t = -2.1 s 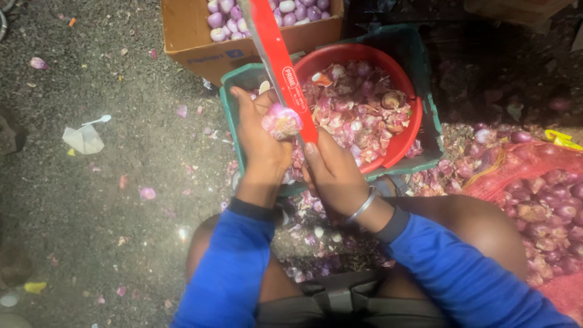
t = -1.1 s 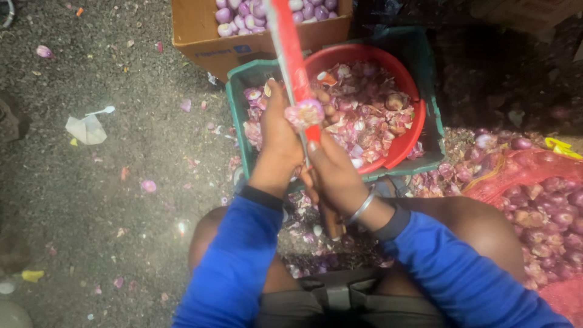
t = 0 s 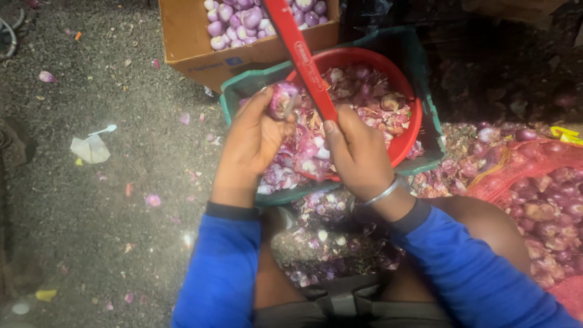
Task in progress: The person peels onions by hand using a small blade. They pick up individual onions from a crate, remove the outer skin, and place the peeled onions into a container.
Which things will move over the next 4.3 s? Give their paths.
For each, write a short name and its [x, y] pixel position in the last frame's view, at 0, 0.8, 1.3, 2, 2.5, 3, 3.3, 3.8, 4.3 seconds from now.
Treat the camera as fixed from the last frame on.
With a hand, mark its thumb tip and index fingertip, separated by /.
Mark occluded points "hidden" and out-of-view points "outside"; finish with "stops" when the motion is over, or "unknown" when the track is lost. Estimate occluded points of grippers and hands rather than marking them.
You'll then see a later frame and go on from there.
red-bladed knife with wooden handle: [312, 77] [306, 81] [300, 78] [345, 70] [350, 73] [370, 68] [347, 73] [377, 70] [329, 78]
red onion: [284, 100] [297, 103] [303, 113] [312, 116] [304, 112] [318, 127] [320, 119] [326, 122] [319, 124]
left hand: [268, 91]/[279, 90] [284, 97]/[302, 90] [319, 127]/[308, 89] [321, 137]/[311, 90] [314, 129]/[302, 87] [315, 142]/[323, 96] [335, 133]/[316, 93] [326, 146]/[321, 80] [324, 123]/[316, 99]
right hand: [329, 125]/[330, 128] [326, 122]/[333, 120] [325, 119]/[336, 116] [344, 101]/[348, 92] [335, 112]/[338, 94] [335, 111]/[347, 89] [335, 112]/[345, 89] [341, 107]/[359, 76] [338, 116]/[344, 93]

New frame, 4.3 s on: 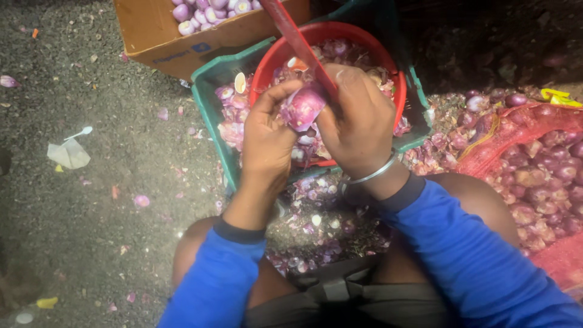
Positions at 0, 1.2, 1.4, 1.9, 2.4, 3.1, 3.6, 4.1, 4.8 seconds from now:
red-bladed knife with wooden handle: [308, 56] [341, 54] [340, 56] [354, 52] [302, 77] [312, 71] [281, 91] [263, 104] [259, 118]
red onion: [302, 108] [288, 105] [274, 102] [249, 100] [271, 101] [272, 100] [254, 107] [265, 126] [279, 114]
left hand: [308, 107]/[299, 82] [271, 85]/[290, 100] [253, 85]/[273, 86] [224, 78]/[253, 89] [238, 85]/[270, 87] [243, 85]/[271, 85] [218, 82]/[256, 88] [244, 83]/[265, 87] [267, 95]/[277, 96]
right hand: [322, 98]/[326, 72] [329, 91]/[336, 62] [328, 93]/[335, 65] [337, 90]/[352, 57] [280, 130]/[295, 94] [291, 127]/[304, 87] [280, 144]/[287, 118] [270, 154]/[286, 132] [271, 166]/[288, 132]

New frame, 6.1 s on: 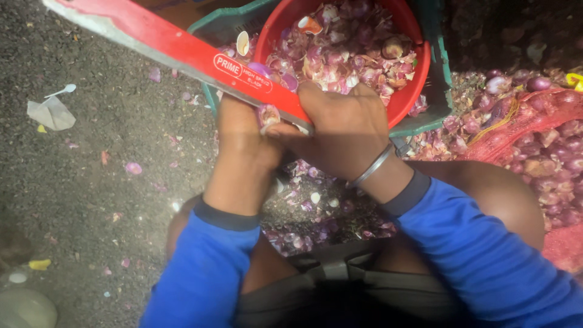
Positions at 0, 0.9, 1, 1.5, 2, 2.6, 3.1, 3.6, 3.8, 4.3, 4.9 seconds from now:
red-bladed knife with wooden handle: [255, 88] [272, 71] [271, 72] [268, 66] [262, 85] [268, 70] [321, 52] [342, 49] [379, 23] [358, 17] [311, 28]
red onion: [261, 82] [271, 95] [274, 90] [278, 90] [271, 70] [267, 61] [258, 65] [260, 65] [251, 64] [280, 66] [280, 63]
left hand: [238, 60]/[261, 60] [233, 62]/[257, 58] [234, 62]/[255, 54] [258, 66]/[282, 68] [287, 123]/[282, 93] [282, 74]/[272, 61] [217, 31]/[266, 52] [229, 34]/[270, 54] [223, 35]/[268, 55] [249, 45]/[286, 41] [267, 64]/[286, 43]
right hand: [270, 134]/[306, 110] [279, 119]/[304, 111] [278, 121]/[305, 115] [277, 119]/[317, 87] [279, 128]/[328, 100] [284, 117]/[305, 112] [323, 93]/[364, 101] [348, 86]/[377, 95] [356, 100]/[372, 66] [331, 60]/[346, 62] [314, 66]/[324, 79]

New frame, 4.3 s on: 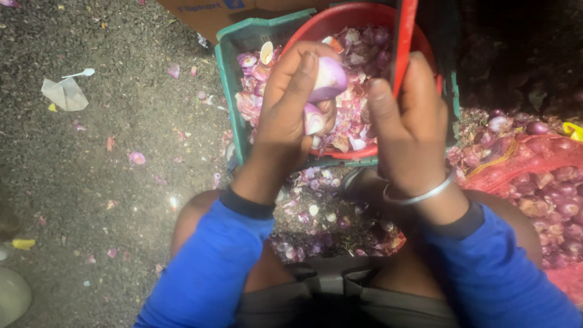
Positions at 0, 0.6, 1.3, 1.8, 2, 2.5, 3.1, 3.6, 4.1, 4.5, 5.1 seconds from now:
red-bladed knife with wooden handle: [403, 46] [362, 49] [359, 49] [375, 46] [388, 57] [397, 63] [410, 64] [410, 63] [401, 66] [409, 66] [417, 62]
red onion: [325, 79] [327, 77] [323, 76] [326, 74] [333, 78] [336, 89] [329, 93] [333, 104] [327, 110] stops
left hand: [304, 56]/[333, 58] [319, 75]/[332, 60] [325, 75]/[321, 70] [323, 77]/[319, 66] [332, 80]/[328, 69] [316, 75]/[337, 88] [302, 62]/[340, 84] [307, 67]/[349, 90] [304, 56]/[341, 104] [299, 81]/[338, 104] [315, 106]/[339, 106]
right hand: [374, 80]/[382, 84] [362, 83]/[362, 96] [360, 84]/[362, 98] [359, 77]/[366, 87] [340, 91]/[365, 80] [351, 97]/[365, 80] [354, 98]/[380, 63] [353, 89]/[383, 63] [350, 105]/[372, 61] [360, 93]/[383, 70] [361, 82]/[388, 55]

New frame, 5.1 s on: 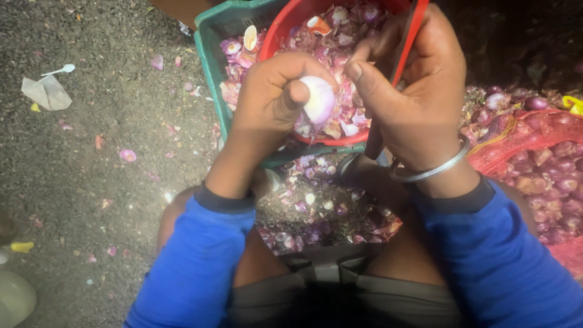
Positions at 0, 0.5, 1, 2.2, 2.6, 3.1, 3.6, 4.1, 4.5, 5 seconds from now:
red-bladed knife with wooden handle: [408, 41] [378, 49] [367, 51] [389, 47] [421, 40] [442, 22] [441, 21] [437, 21] [433, 27] [432, 24]
red onion: [316, 99] [321, 110] [313, 109] [231, 61] [251, 56] hidden hidden hidden hidden hidden
handful of onion peels: hidden hidden hidden hidden hidden [302, 98] [299, 104] [240, 33] [218, 34] [238, 33]
left hand: [298, 94]/[328, 93] [300, 102]/[322, 103] [293, 94]/[315, 98] [200, 43]/[233, 44] [233, 30]/[253, 38] [330, 111]/[323, 66] [306, 130]/[314, 109] [237, 48]/[229, 30] [217, 41]/[209, 28] [251, 72]/[244, 49]
right hand: [348, 66]/[377, 35] [335, 92]/[355, 57] [329, 97]/[343, 51] [377, 58]/[379, 34] [408, 47]/[408, 45] [432, 31]/[432, 21] [427, 37]/[432, 14] [422, 37]/[430, 8] [419, 41]/[425, 16] [422, 34]/[427, 7]

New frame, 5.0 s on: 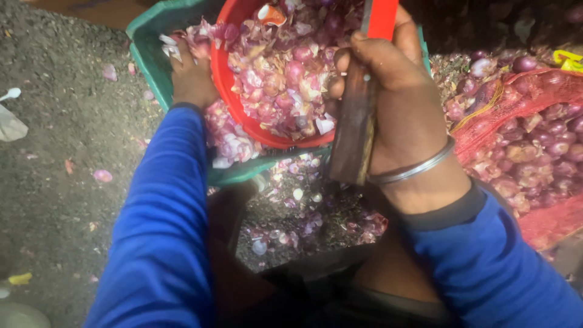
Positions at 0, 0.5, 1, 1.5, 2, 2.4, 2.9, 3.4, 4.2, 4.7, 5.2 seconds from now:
red-bladed knife with wooden handle: [378, 27] [387, 32] [395, 28] [378, 38] [383, 30] [378, 30] [371, 32] [373, 21] [366, 20] [357, 17] [358, 26]
handful of onion peels: [189, 44] [199, 57] stops
small handful of onion peels: hidden hidden hidden [312, 116] [308, 124] [289, 116] [220, 94] [253, 81] stops
left hand: [218, 79]/[207, 56] [254, 47]/[246, 34] [256, 95]/[263, 79] [307, 126]/[305, 109] [289, 138]/[297, 118] [266, 114]/[272, 104] [242, 106]/[219, 71] [268, 127]/[265, 129] [275, 110]/[274, 112] [276, 108]/[273, 103] [294, 109]/[291, 99]
right hand: [366, 43]/[371, 5] [372, 40]/[382, 5] [378, 30]/[383, 11] [373, 28]/[377, 13] [367, 32]/[373, 15] [363, 33]/[369, 8] [357, 36]/[363, 8] [357, 34]/outside [349, 30]/outside [337, 27]/outside [337, 32]/outside

